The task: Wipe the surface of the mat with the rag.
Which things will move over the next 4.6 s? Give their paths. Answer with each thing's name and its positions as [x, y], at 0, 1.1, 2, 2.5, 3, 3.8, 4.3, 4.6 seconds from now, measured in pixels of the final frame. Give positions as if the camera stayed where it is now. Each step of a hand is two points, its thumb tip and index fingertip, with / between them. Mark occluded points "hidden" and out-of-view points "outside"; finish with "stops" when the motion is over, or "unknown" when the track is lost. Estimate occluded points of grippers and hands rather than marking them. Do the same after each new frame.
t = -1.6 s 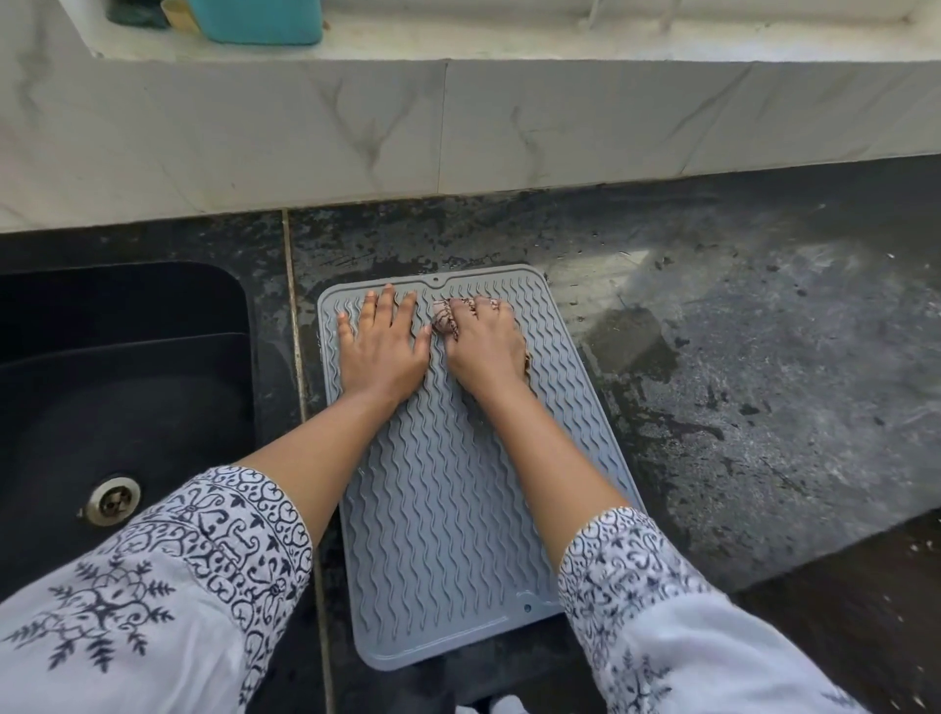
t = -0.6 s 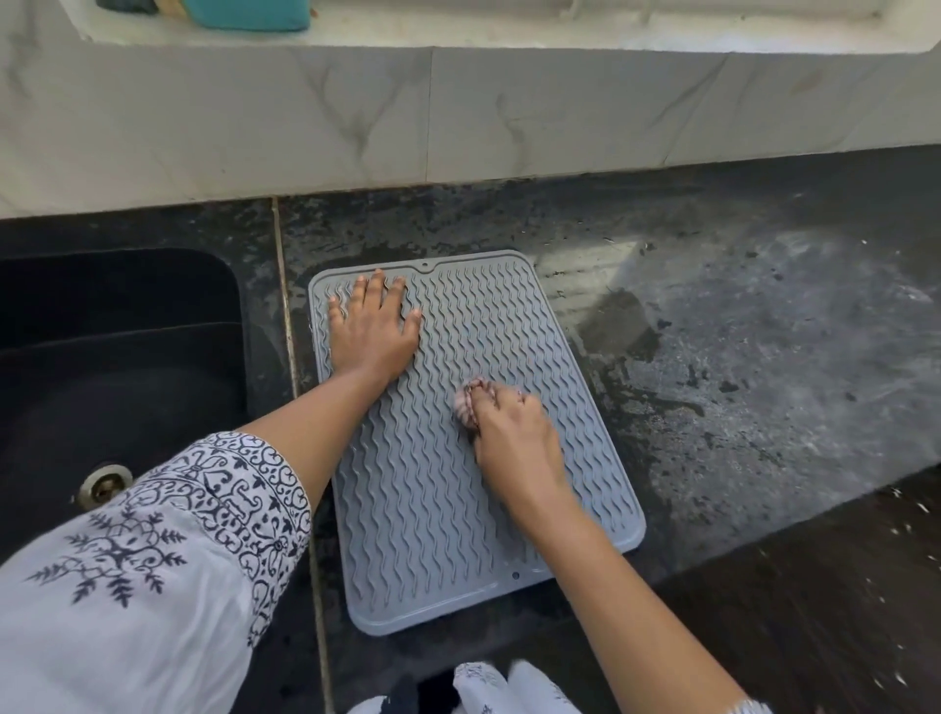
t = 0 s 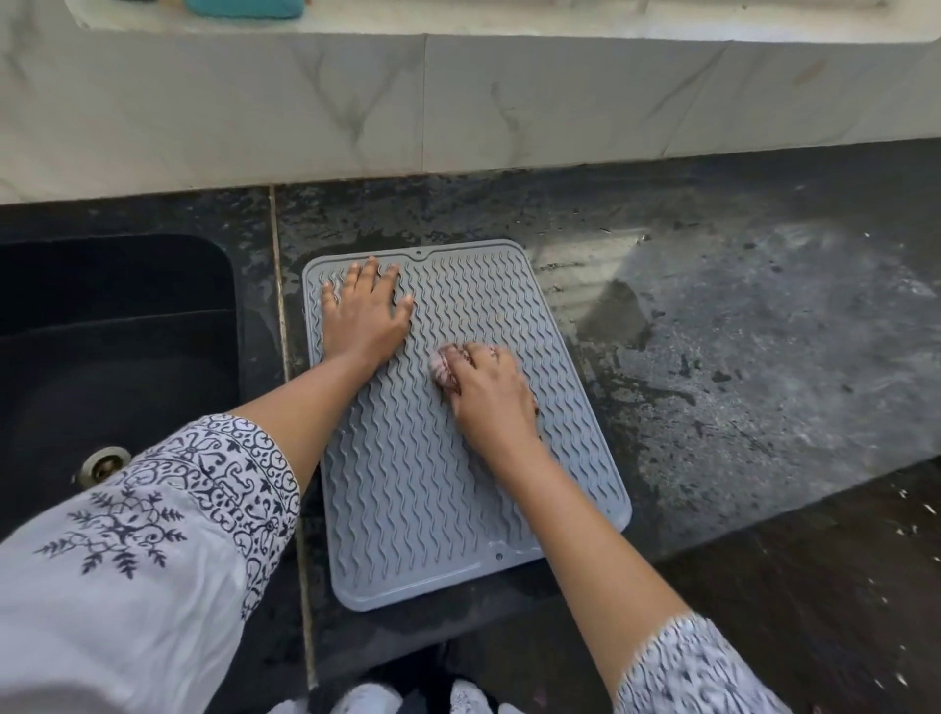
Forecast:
pink checked rag: [451, 365] [500, 479] [505, 540] [486, 484] [487, 481] [505, 528] [428, 582] [505, 562]
left hand: [408, 292]/[391, 261] [397, 394]/[368, 345] stops
right hand: [457, 380]/[455, 339] [491, 477]/[484, 448] [518, 552]/[494, 508] [469, 501]/[499, 440] [496, 526]/[489, 472] [517, 556]/[499, 499] [437, 661]/[428, 610] [515, 591]/[509, 529]

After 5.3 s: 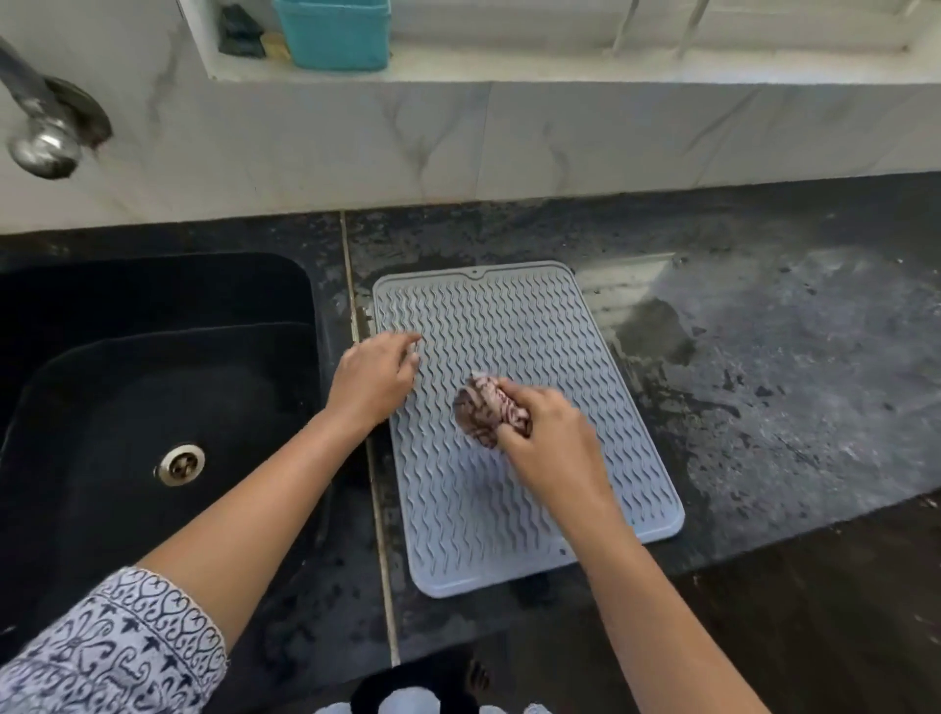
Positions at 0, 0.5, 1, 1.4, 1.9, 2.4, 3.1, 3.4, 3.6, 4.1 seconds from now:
pink checked rag: [490, 409] [436, 286] [452, 362] [430, 285] [448, 363] [437, 312] [436, 320] [458, 397] [473, 361] [486, 401]
left hand: [415, 345]/[418, 327] [389, 309]/[385, 275] stops
right hand: [501, 413]/[508, 364] [415, 308]/[436, 262] [455, 373]/[450, 344] [396, 295]/[427, 265] [457, 382]/[453, 350] [431, 327]/[442, 294] [424, 332]/[438, 299] [462, 417]/[466, 390] [465, 366]/[475, 337] [480, 419]/[483, 394]

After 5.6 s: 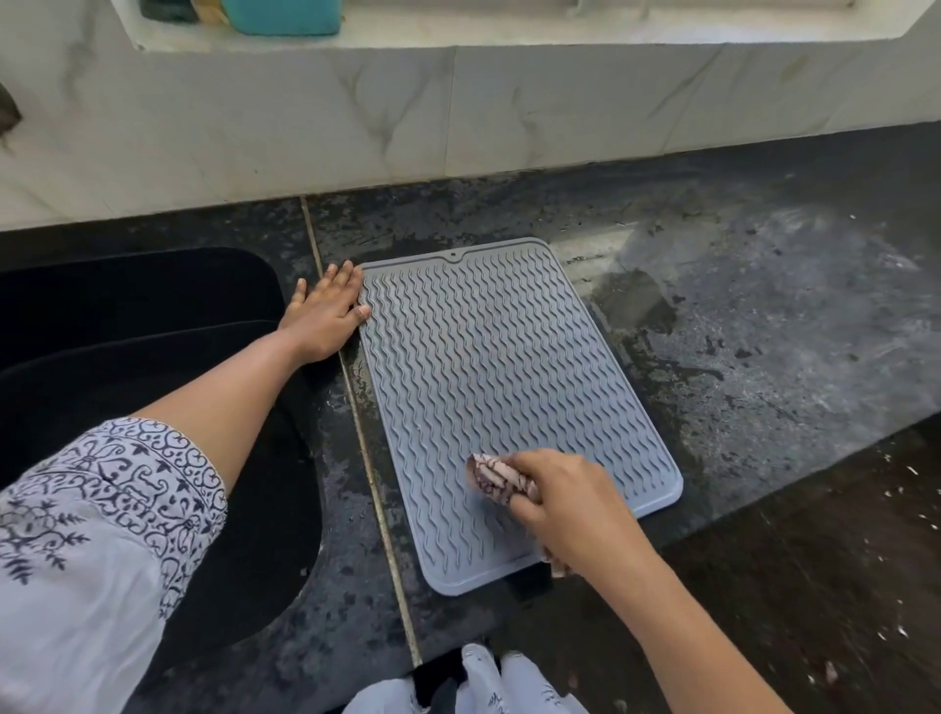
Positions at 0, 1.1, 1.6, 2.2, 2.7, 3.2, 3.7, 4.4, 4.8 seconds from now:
pink checked rag: [501, 480] [460, 376] [508, 520] [409, 302] [386, 348] [371, 346] [364, 318] [363, 312] [395, 339]
left hand: [366, 302]/[357, 264] [365, 303]/[357, 265] [364, 303]/[356, 265] [355, 305]/[354, 263] [341, 297]/[352, 263] [334, 296]/[352, 264] [341, 293]/[352, 264] [331, 297]/[353, 265] [332, 296]/[354, 264]
right hand: [508, 489]/[495, 459] [467, 393]/[461, 352] [511, 550]/[491, 497] [408, 317]/[404, 268] [386, 346]/[369, 336] [377, 346]/[368, 336] [376, 323]/[365, 293] [370, 316]/[371, 296] [388, 342]/[395, 328]

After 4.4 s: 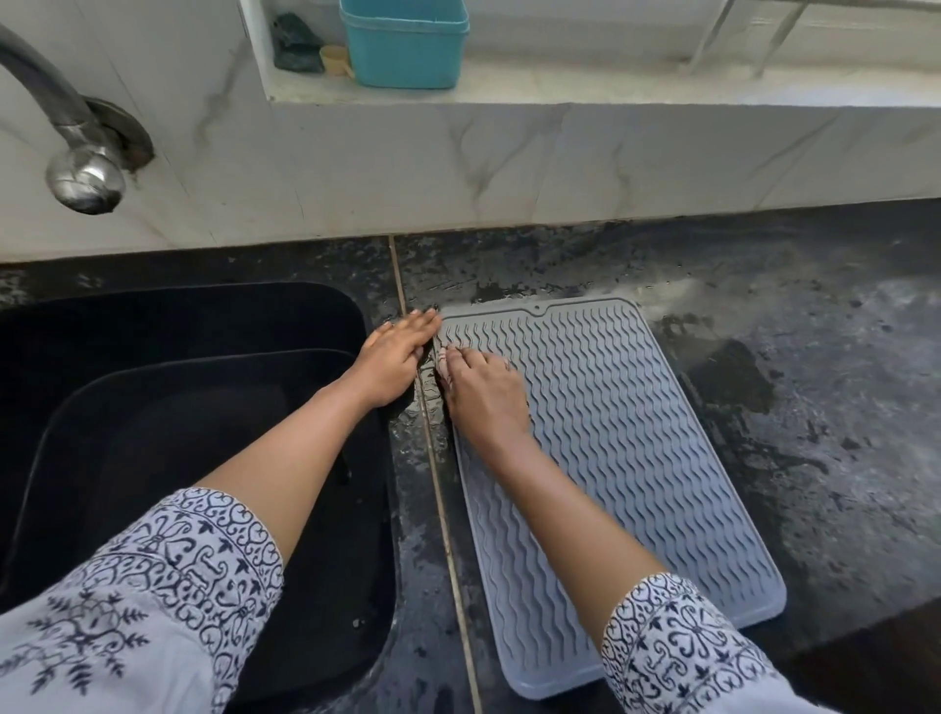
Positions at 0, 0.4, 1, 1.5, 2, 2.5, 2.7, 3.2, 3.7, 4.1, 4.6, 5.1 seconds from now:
pink checked rag: [448, 365] [485, 404] [492, 485] [486, 496] [488, 415] [462, 401] [478, 445] [458, 401] [459, 409] [500, 589] [527, 665] [522, 650]
left hand: [413, 343]/[437, 312] [415, 342]/[438, 311] [418, 341]/[438, 310] [430, 344]/[438, 312] [437, 347]/[438, 313] [433, 343]/[439, 313] [433, 342]/[439, 313] [437, 344]/[439, 311] [445, 354]/[439, 311] [457, 369]/[438, 316] [462, 428]/[451, 380] [460, 429]/[448, 383]
right hand: [455, 371]/[457, 348] [480, 407]/[484, 390] [489, 486]/[488, 477] [498, 518]/[479, 480] [506, 396]/[501, 375] [444, 429]/[454, 385] [491, 473]/[476, 441] [473, 426]/[468, 410] [457, 421]/[451, 390] [501, 613]/[491, 564] outside/[523, 693] [548, 705]/[534, 669]

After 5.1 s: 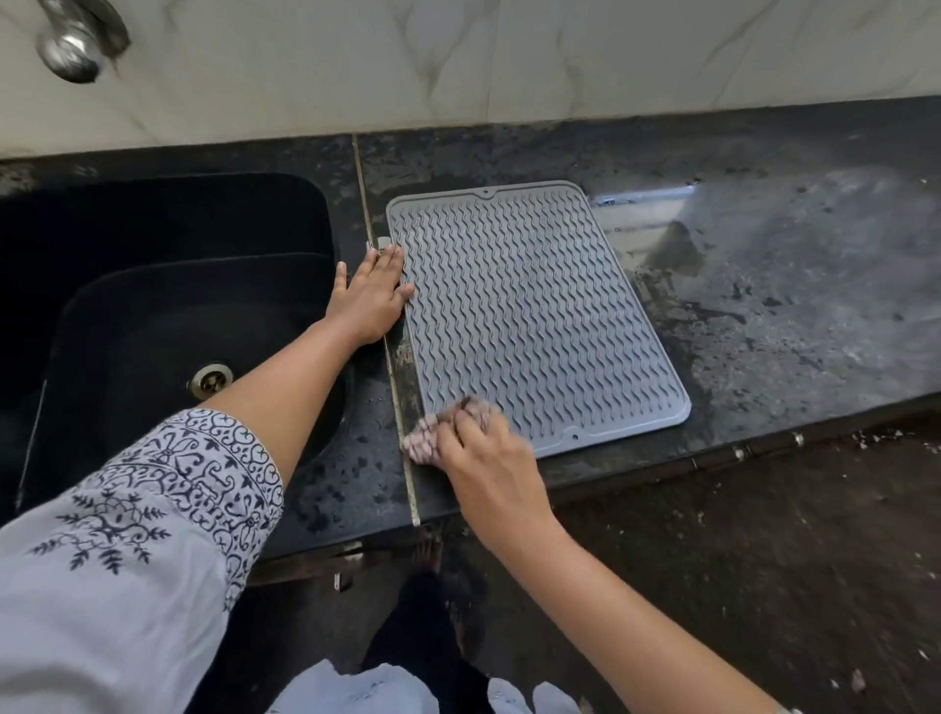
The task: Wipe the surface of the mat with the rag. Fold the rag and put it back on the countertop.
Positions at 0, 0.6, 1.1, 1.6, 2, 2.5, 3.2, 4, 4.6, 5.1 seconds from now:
pink checked rag: [444, 431] [460, 447] [408, 234] [459, 303] [513, 260] [577, 265] [544, 252] [579, 225] [597, 199] [632, 236]
left hand: [407, 282]/[398, 248] [409, 282]/[398, 246] [385, 241]/[383, 217] [400, 231]/[398, 198] [520, 238]/[566, 233] [599, 222]/[630, 226] [558, 210]/[551, 231] [679, 146]/[663, 111] [689, 108]/[656, 119] [712, 131]/[678, 145]
right hand: [464, 470]/[454, 446] [476, 478]/[457, 450] [407, 227]/[409, 226] [459, 288]/[446, 265] [523, 239]/[521, 222] [627, 246]/[625, 245] [582, 265]/[598, 198] [610, 191]/[605, 204] [654, 252]/[643, 241] [668, 209]/[663, 211]

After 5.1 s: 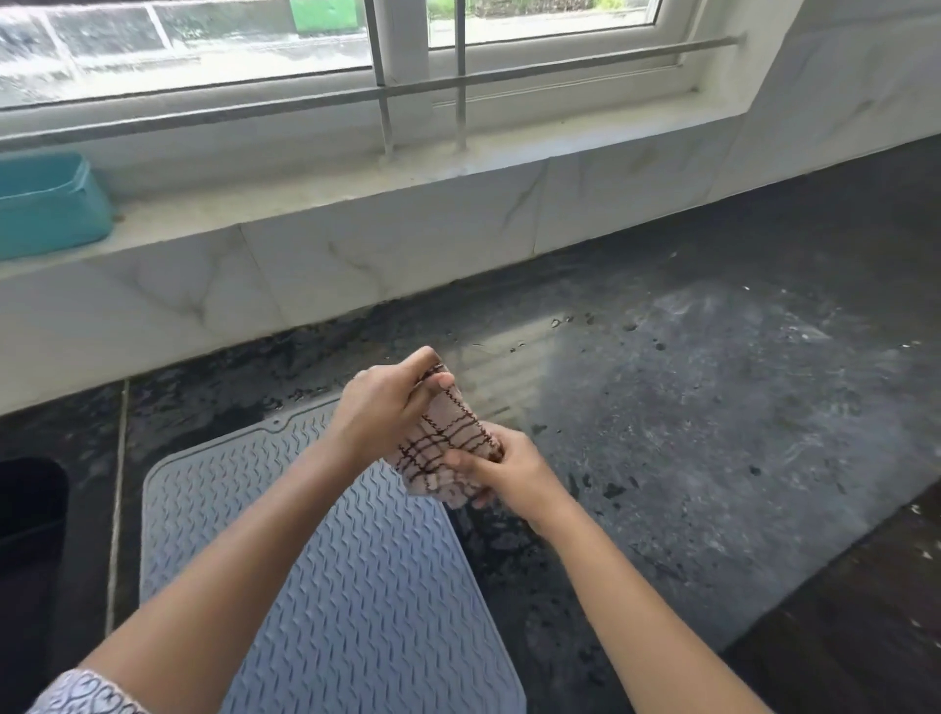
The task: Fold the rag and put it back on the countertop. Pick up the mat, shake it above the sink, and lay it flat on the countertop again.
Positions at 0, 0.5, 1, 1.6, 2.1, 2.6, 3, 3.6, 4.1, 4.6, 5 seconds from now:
grey ribbed silicone mat: [316, 596] [316, 596] [332, 600] [14, 683] hidden outside hidden hidden hidden [292, 554] [301, 555]
pink checked rag: [444, 446] [477, 440] [483, 418] stops
left hand: [453, 371]/[438, 374] [485, 364]/[467, 349] [193, 477]/[163, 450] outside unknown
right hand: [437, 456]/[444, 444] [476, 468]/[529, 403] [373, 404]/[361, 369] [153, 304]/[142, 295] outside outside outside outside unknown

